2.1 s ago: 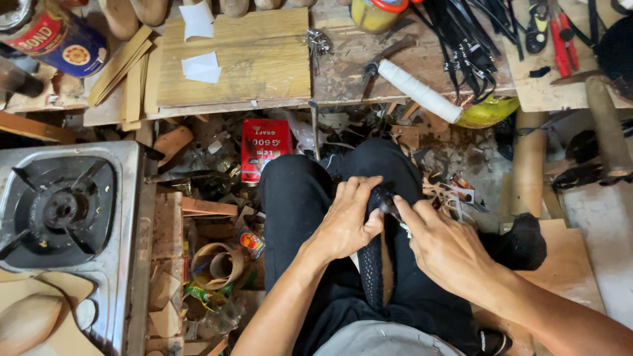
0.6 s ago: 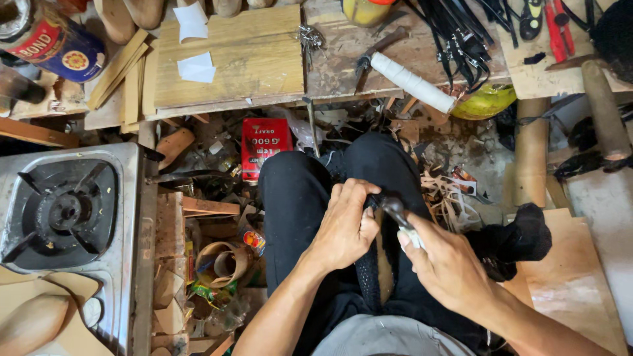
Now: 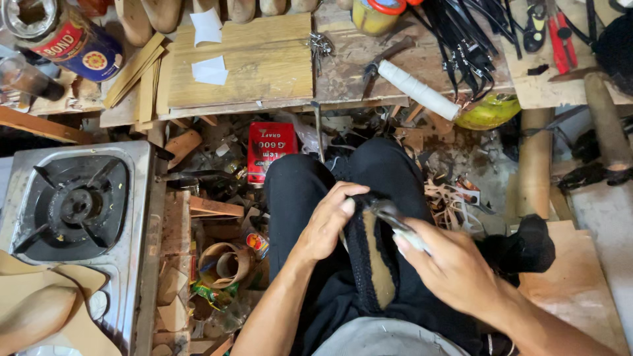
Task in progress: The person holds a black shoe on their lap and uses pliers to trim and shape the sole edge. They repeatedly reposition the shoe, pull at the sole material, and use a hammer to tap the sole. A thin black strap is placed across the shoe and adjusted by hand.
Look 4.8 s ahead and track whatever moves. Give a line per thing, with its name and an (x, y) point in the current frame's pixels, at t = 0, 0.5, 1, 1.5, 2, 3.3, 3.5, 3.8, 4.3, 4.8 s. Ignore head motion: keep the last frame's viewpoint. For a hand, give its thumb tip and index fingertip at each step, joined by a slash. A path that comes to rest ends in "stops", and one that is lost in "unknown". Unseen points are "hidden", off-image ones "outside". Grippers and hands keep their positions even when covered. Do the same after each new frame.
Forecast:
black mesh shoe on a last: (372, 255) (370, 250) (323, 218) (318, 226) (321, 216) (314, 215) (317, 212) (315, 215) (356, 196) (352, 188)
white-handled pliers: (405, 232) (390, 246) (361, 231) (354, 226) (345, 216) (332, 279) (334, 273) (327, 274) (373, 272) (373, 272)
left hand: (353, 208)/(365, 192) (346, 187)/(361, 189) (302, 195)/(312, 184) (310, 217)/(311, 200) (311, 208)/(303, 180) (297, 241)/(295, 216) (301, 246)/(299, 219) (298, 243)/(297, 221) (300, 201)/(307, 181) (302, 207)/(307, 188)
right hand: (405, 245)/(404, 231) (390, 246)/(396, 240) (363, 242)/(363, 252) (365, 235)/(349, 236) (361, 229)/(340, 192) (339, 277)/(328, 272) (341, 272)/(335, 272) (335, 272)/(328, 258) (374, 248)/(372, 228) (324, 216)/(314, 207)

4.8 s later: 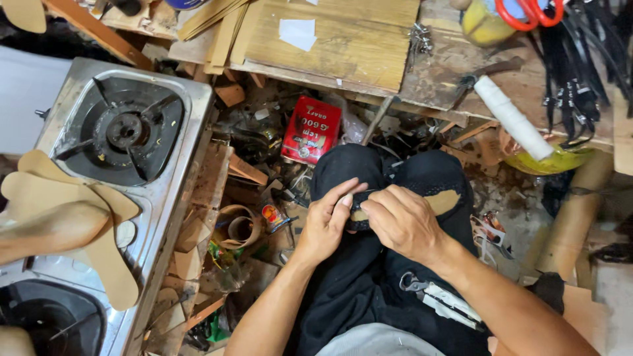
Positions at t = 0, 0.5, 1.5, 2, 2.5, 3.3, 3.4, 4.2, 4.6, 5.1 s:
hammer with white-wrapped handle: (501, 107) (501, 107) (499, 125) (456, 278) (405, 251) (407, 230) (436, 263) (440, 297) (412, 262) (445, 224)
left hand: (347, 199)/(356, 182) (360, 204)/(374, 193) (354, 193)/(353, 166) (352, 195)/(348, 164) (346, 191)/(344, 160) (370, 224)/(355, 172) (371, 225)/(355, 172) (369, 218)/(354, 175) (368, 222)/(356, 175) (368, 223)/(353, 179)
right hand: (370, 217)/(366, 205) (375, 220)/(369, 210) (485, 140)/(503, 116) (409, 253)/(411, 231) (393, 258)/(398, 230) (402, 253)/(403, 238) (410, 267)/(411, 250) (416, 294)/(427, 274) (400, 253)/(406, 230) (437, 246)/(438, 228)

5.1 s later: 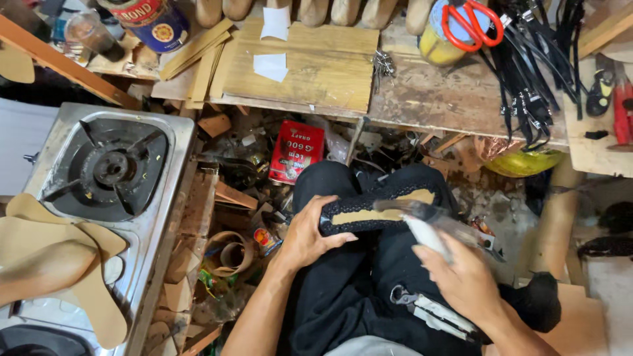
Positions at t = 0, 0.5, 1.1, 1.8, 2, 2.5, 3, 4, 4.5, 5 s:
black mesh shoe on a last: (380, 212) (377, 215) (378, 214) (375, 208) (378, 220) (409, 257) (420, 258) (438, 267) stops
hammer with white-wrapped handle: (427, 232) (461, 238) (445, 261) (444, 219) (476, 193) (452, 105) (461, 112) stops
thin black strap with buckle: hidden hidden hidden hidden hidden hidden hidden (508, 111) (511, 106) (460, 131)
left hand: (352, 239)/(334, 196) (350, 242)/(336, 198) (348, 245)/(334, 201) (344, 235)/(329, 195) (336, 243)/(334, 217) (389, 297)/(387, 248) (407, 303)/(405, 265) (504, 149)/(504, 116) (520, 90)/(522, 97) (418, 165)/(433, 181)
right hand: (421, 255)/(422, 237) (452, 256)/(449, 245) (434, 280)/(434, 269) (433, 237)/(440, 226) (462, 209)/(475, 189) (448, 126)/(452, 102) (529, 84)/(524, 83) (503, 84)/(498, 87) (519, 91)/(507, 65) (510, 70)/(514, 53)

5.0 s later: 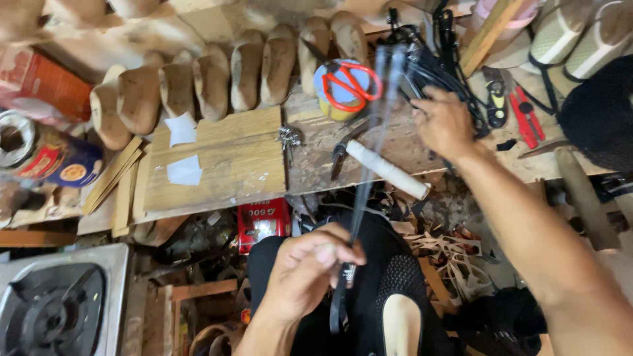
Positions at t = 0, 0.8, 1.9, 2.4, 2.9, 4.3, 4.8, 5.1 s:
black mesh shoe on a last: (402, 311) (402, 311) (402, 311) (402, 311) (402, 311) (310, 315) stops
thin black strap with buckle: (360, 203) (382, 324) (423, 336) (419, 337) (411, 338) (327, 355) outside outside
left hand: (328, 251)/(351, 260) outside/(363, 333) (376, 331)/(383, 345) (378, 340)/(377, 351) (382, 343)/(383, 350) (298, 305)/(337, 299) (298, 306)/(334, 299) (296, 307)/(340, 302)
right hand: (410, 105)/(408, 89) (443, 355)/(389, 293) (473, 352)/(463, 355) outside/(458, 354) outside (364, 344)/(363, 347) outside outside

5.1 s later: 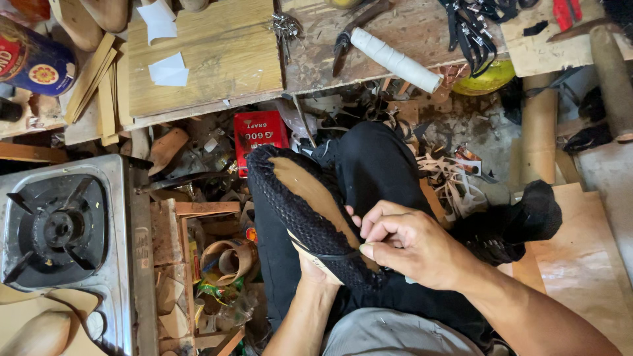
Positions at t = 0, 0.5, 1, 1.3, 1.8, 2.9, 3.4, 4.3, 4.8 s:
black mesh shoe on a last: (313, 216) (318, 221) (330, 215) (340, 196) (412, 186) (428, 194) (362, 200) (321, 220) (329, 216)
thin black strap with buckle: (334, 256) (337, 262) (332, 252) (339, 230) (424, 202) (421, 236) (355, 234) (331, 212) (316, 198)
left hand: (298, 214)/(341, 207) (300, 211)/(346, 209) (314, 209)/(351, 201) (311, 205)/(327, 202) (372, 210)/(374, 210) (374, 230)/(378, 200) (334, 243)/(314, 206) (325, 239)/(307, 204) (327, 239)/(303, 208)
right hand: (367, 250)/(373, 253) (374, 258)/(377, 258) (385, 250)/(385, 237) (394, 237)/(388, 218) (409, 221)/(408, 185) (413, 252)/(390, 207) (364, 254)/(361, 243) (314, 221)/(315, 213) (317, 204)/(320, 192)

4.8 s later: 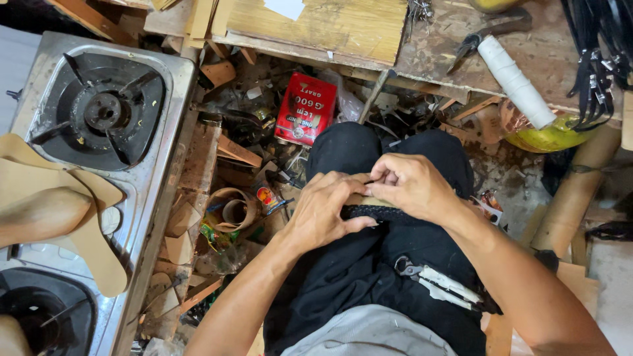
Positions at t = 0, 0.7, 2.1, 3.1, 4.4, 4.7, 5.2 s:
black mesh shoe on a last: (386, 206) (380, 196) (376, 205) (377, 207) (392, 201) (392, 200) (397, 196)
thin black strap with buckle: (370, 184) (383, 211) (371, 207) (365, 208) hidden hidden hidden
left hand: (372, 227)/(362, 189) (371, 225)/(362, 196) (371, 232)/(359, 221) (369, 231)/(367, 217) (369, 229)/(362, 203) (369, 227)/(357, 201) (372, 219)/(367, 186)
right hand: (369, 190)/(376, 180) (385, 216)/(381, 208) (379, 210)/(387, 198) (378, 210)/(371, 202) (378, 206)/(379, 203) (377, 209)/(376, 206) (349, 248)/(347, 245)

